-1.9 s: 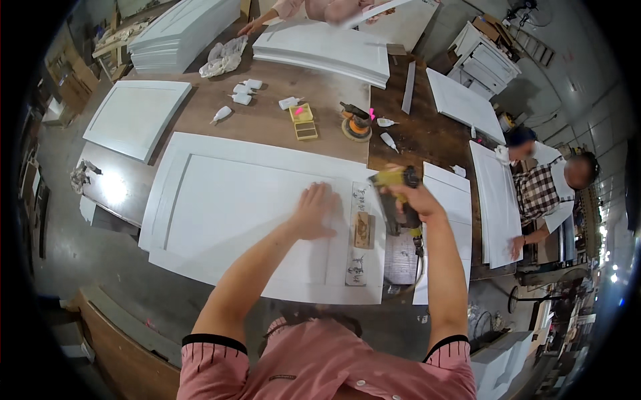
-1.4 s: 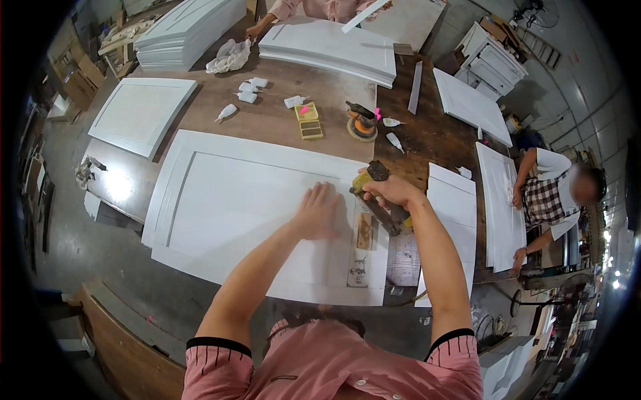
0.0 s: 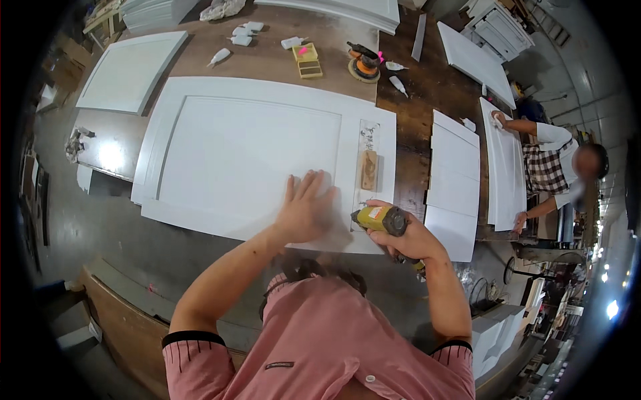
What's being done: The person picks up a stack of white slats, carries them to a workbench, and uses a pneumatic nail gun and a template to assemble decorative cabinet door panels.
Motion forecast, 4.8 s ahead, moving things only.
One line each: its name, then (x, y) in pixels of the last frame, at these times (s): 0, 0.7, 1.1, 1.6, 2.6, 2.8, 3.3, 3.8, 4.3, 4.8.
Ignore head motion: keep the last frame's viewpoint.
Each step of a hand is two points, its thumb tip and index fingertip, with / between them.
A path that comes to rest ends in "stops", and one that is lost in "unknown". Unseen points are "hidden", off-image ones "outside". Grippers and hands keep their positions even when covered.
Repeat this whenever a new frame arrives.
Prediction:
yellow pneumatic nail gun: (384, 222) (381, 216) (418, 181) (405, 174) hidden hidden hidden hidden hidden hidden
template with wooden handle: (369, 172) (369, 172) (369, 172) (369, 176) (405, 171) stops
white cabinet door panel: (265, 162) (265, 162) (265, 162) (265, 162) (261, 160) (250, 166) (289, 115) (245, 207) (209, 331) (270, 391)
left hand: (326, 226)/(334, 188) (324, 226)/(334, 186) (333, 221)/(332, 185) (335, 219)/(338, 191) (292, 243)/(309, 219) (294, 252)/(304, 217) (284, 219)/(255, 195) (213, 273)/(209, 264) (270, 374)/(266, 369) (314, 394)/(315, 386)
right hand: (375, 239)/(372, 206) (372, 229)/(369, 192) (414, 167)/(422, 157) (357, 184)/(373, 156) (400, 205)/(416, 186) (405, 202)/(423, 181) (449, 164)/(445, 143) (351, 232)/(346, 221) (262, 284)/(261, 279) (235, 374)/(231, 365)

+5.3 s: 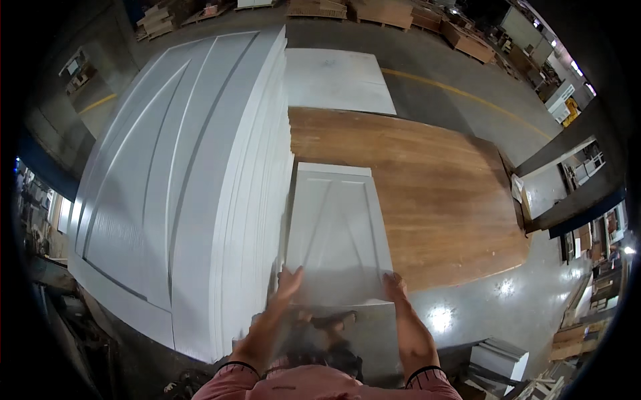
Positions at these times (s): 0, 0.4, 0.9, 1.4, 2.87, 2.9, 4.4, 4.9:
left hand: (304, 271)/(284, 266) (309, 280)/(290, 268) (339, 341)/(341, 336) outside unknown
right hand: (384, 275)/(388, 275) (384, 278)/(389, 273) (373, 387)/(371, 385) unknown

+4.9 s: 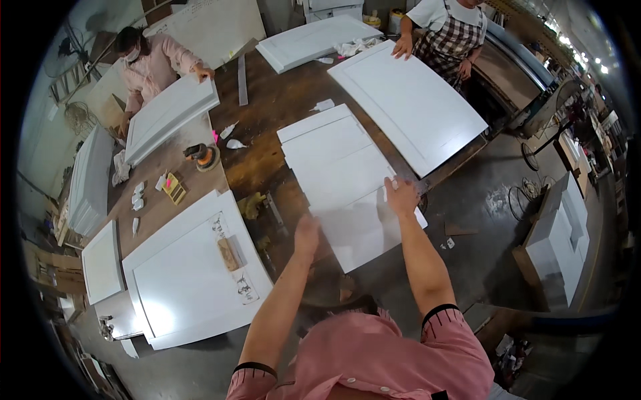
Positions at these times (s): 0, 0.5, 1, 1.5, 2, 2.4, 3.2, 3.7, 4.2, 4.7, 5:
yellow pneumatic nail gun: (260, 212) (260, 212) (260, 212) (260, 212) (260, 212) (260, 212) (260, 212) (269, 209) (268, 202) (209, 220) (209, 223)
white slat: (366, 215) (378, 232) (273, 286) (211, 275) (218, 269) (218, 265) (215, 261) (213, 262) (217, 264) (218, 268) (221, 268)
left hand: (317, 217)/(314, 212) (325, 271)/(333, 271) (283, 304)/(283, 284) (222, 273)/(215, 273) (228, 264)/(217, 260) (233, 275)/(221, 260) (246, 294)/(226, 258) (226, 266)/(212, 238) (229, 271)/(214, 237) (231, 269)/(219, 237) (236, 268)/(223, 238)
right hand: (388, 181)/(399, 179) (427, 191)/(403, 187) (278, 213)/(243, 231) (236, 259)/(228, 239) (236, 258)/(227, 240) (234, 257)/(230, 234) (234, 257)/(233, 235) (263, 216)/(267, 203) (263, 202)/(265, 168) (198, 217)/(203, 211) (199, 225)/(209, 223)

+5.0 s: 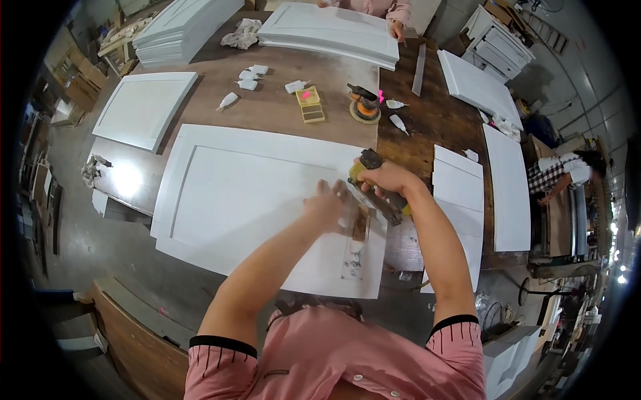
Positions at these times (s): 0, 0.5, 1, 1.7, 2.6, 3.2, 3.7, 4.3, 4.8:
yellow pneumatic nail gun: (375, 183) (390, 208) (364, 270) (385, 257) (408, 212) hidden hidden hidden hidden
template with wooden handle: (359, 226) (359, 226) (359, 226) (359, 226) (359, 222) (419, 201) (405, 203) stops
white cabinet door panel: (266, 209) (266, 209) (266, 209) (266, 209) (266, 209) (266, 209) (259, 209) (280, 183) (255, 250)
left hand: (345, 232)/(347, 195) (339, 232)/(337, 196) (325, 265)/(329, 227) (325, 262)/(329, 226) (329, 256)/(327, 225) (333, 255)/(330, 226) (276, 286)/(288, 263) (268, 276)/(241, 258) (218, 328)/(217, 323)
right hand: (359, 175)/(360, 178) (380, 210)/(377, 183) (356, 286)/(351, 252) (378, 268)/(381, 237) (351, 229)/(359, 207) (415, 203)/(426, 189) (400, 241)/(412, 224) (403, 243)/(405, 226) (329, 295)/(330, 284)

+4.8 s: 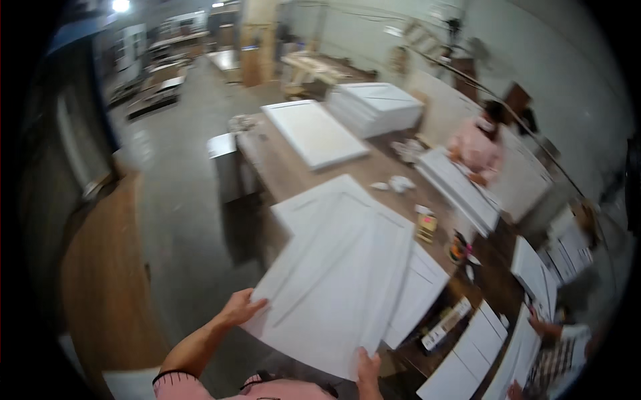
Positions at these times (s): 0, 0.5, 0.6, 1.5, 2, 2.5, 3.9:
white cabinet door panel: (335, 285) (221, 289) (192, 300) outside (149, 399) (149, 399) hidden
white cabinet door panel: (316, 205) (316, 205) (316, 205) (316, 205) (316, 205) (316, 205) (351, 228)
left hand: (266, 299)/(261, 298) (198, 361)/(200, 359) (188, 366)/(191, 365) outside outside (176, 364)/(172, 359) (280, 203)/(288, 191)
right hand: (360, 349)/(363, 344) (295, 322)/(296, 316) (256, 314)/(259, 315) (129, 368)/(135, 362) (153, 362)/(152, 359) (220, 316)/(221, 317) outside/(411, 396)

